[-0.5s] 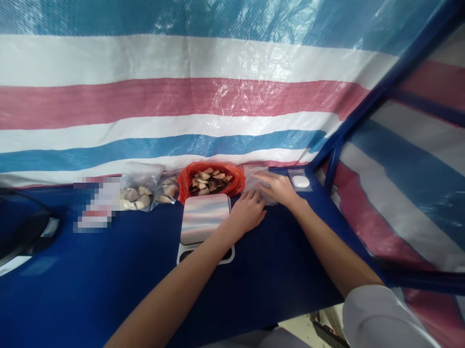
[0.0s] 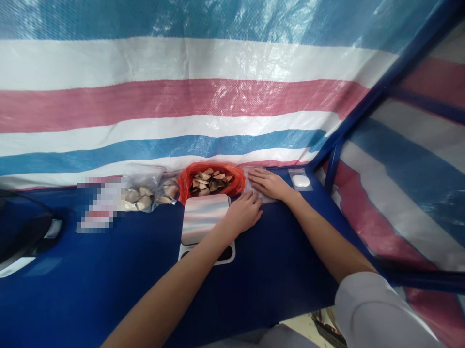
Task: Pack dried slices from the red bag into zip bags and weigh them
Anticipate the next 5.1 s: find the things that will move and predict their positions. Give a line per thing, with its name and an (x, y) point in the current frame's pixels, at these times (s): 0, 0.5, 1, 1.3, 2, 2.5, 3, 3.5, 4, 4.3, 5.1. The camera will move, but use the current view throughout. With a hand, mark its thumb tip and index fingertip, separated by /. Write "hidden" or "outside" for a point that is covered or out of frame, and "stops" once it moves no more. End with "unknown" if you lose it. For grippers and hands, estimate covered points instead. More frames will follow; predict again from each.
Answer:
clear zip bag of dried slices: (169, 189) (169, 189) (169, 189) (169, 189) (169, 189) (169, 189) (169, 189) (169, 191) (169, 190) (156, 192) (191, 212)
left hand: (262, 211)/(262, 200) (264, 212)/(262, 203) (194, 212)/(198, 200) (174, 227)/(178, 212) (179, 232)/(181, 213) (179, 231)/(181, 213) (167, 220)/(173, 206) (170, 208)/(182, 193) (170, 203)/(180, 188) (161, 200)/(159, 186) (166, 223)/(169, 203)
right hand: (254, 184)/(246, 178) (255, 181)/(247, 176) (249, 214)/(243, 204) (242, 217)/(239, 206) (242, 217)/(238, 204) (242, 218)/(238, 205) (244, 215)/(239, 205) (241, 216)/(237, 208) (240, 216)/(235, 208) (239, 214)/(231, 207) (211, 202)/(215, 191)

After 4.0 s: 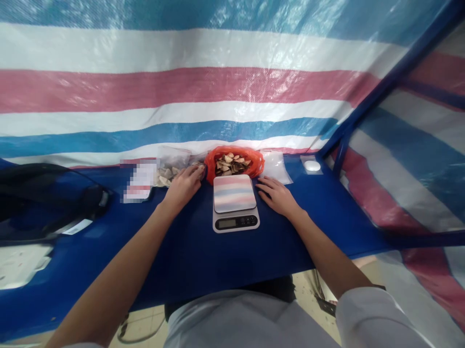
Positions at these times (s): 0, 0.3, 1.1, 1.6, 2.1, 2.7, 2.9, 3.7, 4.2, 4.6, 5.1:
clear zip bag of dried slices: (196, 168) (189, 168) (225, 181) (221, 179) stops
left hand: (199, 179)/(206, 168) (195, 173)/(191, 163) (210, 186)/(207, 173) (211, 178)/(210, 172) (226, 162)/(226, 172) (225, 163)/(223, 169) (227, 164)/(223, 171) (228, 169)/(226, 174) (228, 170)/(225, 174) (222, 172)/(219, 175) (223, 165)/(218, 175)
right hand: (260, 192)/(254, 186) (261, 188)/(252, 183) (244, 172)/(243, 166) (229, 169)/(229, 162) (225, 165)/(223, 156) (222, 172)/(222, 172) (223, 175)/(223, 176) (227, 174)/(226, 179) (227, 174)/(225, 179) (231, 170)/(230, 173) (229, 171)/(226, 174)

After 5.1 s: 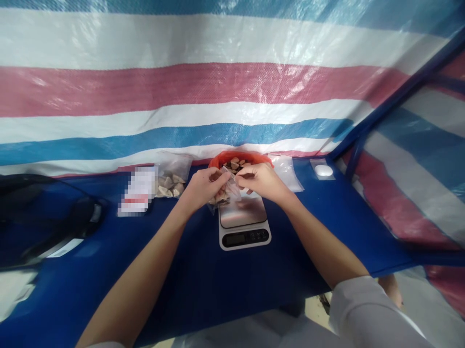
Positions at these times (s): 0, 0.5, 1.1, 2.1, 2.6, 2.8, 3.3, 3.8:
clear zip bag of dried slices: (226, 190) (225, 191) (225, 187) (225, 190) (222, 170) (223, 160) (235, 153) (235, 154)
left hand: (231, 175)/(225, 185) (222, 180)/(218, 183) (230, 190)/(227, 169) (230, 190)/(229, 175) (219, 180)/(214, 168) (218, 170)/(210, 158) (229, 156)/(224, 145) unknown
right hand: (237, 180)/(234, 184) (237, 180)/(235, 181) (235, 177)/(237, 181) (224, 175)/(223, 178) (240, 158)/(239, 158) (247, 146)/(244, 144) (253, 145)/(250, 146) (249, 155)/(245, 155)

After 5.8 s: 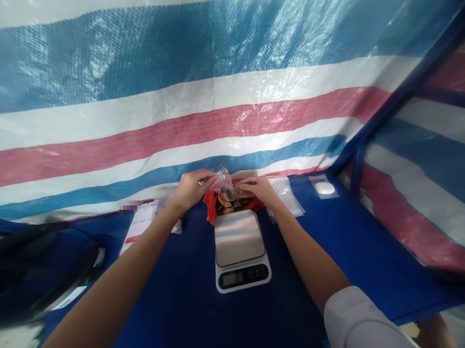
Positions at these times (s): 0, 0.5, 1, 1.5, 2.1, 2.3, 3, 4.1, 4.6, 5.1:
clear zip bag of dried slices: (225, 185) (222, 183) (222, 181) (219, 180) (223, 183) (224, 184) (218, 179) (209, 186) (207, 191) (222, 208)
left hand: (219, 176)/(217, 180) (212, 176)/(213, 178) (209, 174)/(210, 176) (205, 170)/(207, 172) (214, 177)/(214, 177) (215, 179)/(216, 179) (206, 172)/(207, 171) (196, 177)/(197, 175) (196, 191)/(197, 185) (204, 213)/(204, 212)
right hand: (238, 186)/(237, 185) (236, 185)/(237, 184) (239, 186)/(239, 184) (237, 185)/(237, 184) (236, 180)/(237, 179) (235, 182)/(235, 181) (236, 179)/(237, 177) (226, 187)/(226, 186) (226, 185)/(228, 181) (236, 207)/(238, 201)

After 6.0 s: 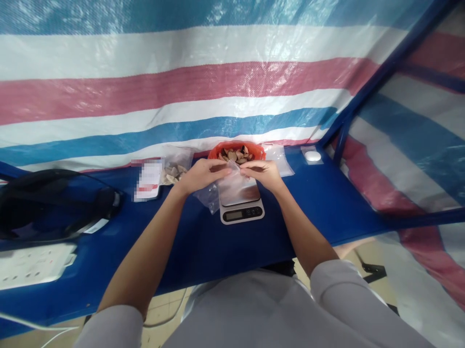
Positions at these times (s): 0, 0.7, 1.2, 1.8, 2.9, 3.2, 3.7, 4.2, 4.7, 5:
clear zip bag of dried slices: (220, 186) (248, 178) (276, 163) stops
left hand: (232, 171)/(233, 168) (250, 162)/(251, 167) (265, 164)/(266, 161) (281, 180)/(280, 176) (279, 181)/(277, 176) (279, 176)/(276, 173) (231, 177)/(232, 170) (208, 196)/(206, 184) stops
right hand: (240, 172)/(239, 168) (264, 160)/(262, 159) (286, 145)/(285, 146) (277, 143)/(278, 143) (271, 159)/(265, 155) (278, 154)/(269, 150) (266, 184)/(260, 179) (262, 189)/(257, 181) stops

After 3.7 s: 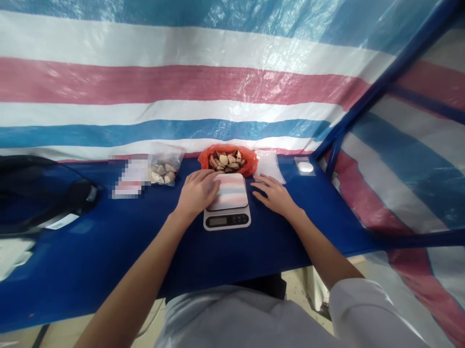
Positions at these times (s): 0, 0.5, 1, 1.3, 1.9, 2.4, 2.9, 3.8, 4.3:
clear zip bag of pale dried slices: (164, 169) (164, 169) (164, 169) (164, 169) (164, 169) (169, 165) (170, 169) (194, 170) (212, 178)
left hand: (219, 181)/(220, 174) (193, 199)/(193, 186) (195, 199)/(194, 185) (195, 199)/(194, 185) (179, 181)/(181, 173) (174, 186)/(182, 170) (178, 178)/(184, 171) (192, 179)/(190, 166) (196, 185)/(198, 176)
right hand: (255, 192)/(250, 186) (251, 196)/(247, 188) (251, 196)/(247, 188) (251, 196)/(246, 188) (256, 188)/(250, 181) (252, 190)/(248, 184) (253, 190)/(247, 184) (238, 182)/(230, 174) (231, 168)/(231, 159)

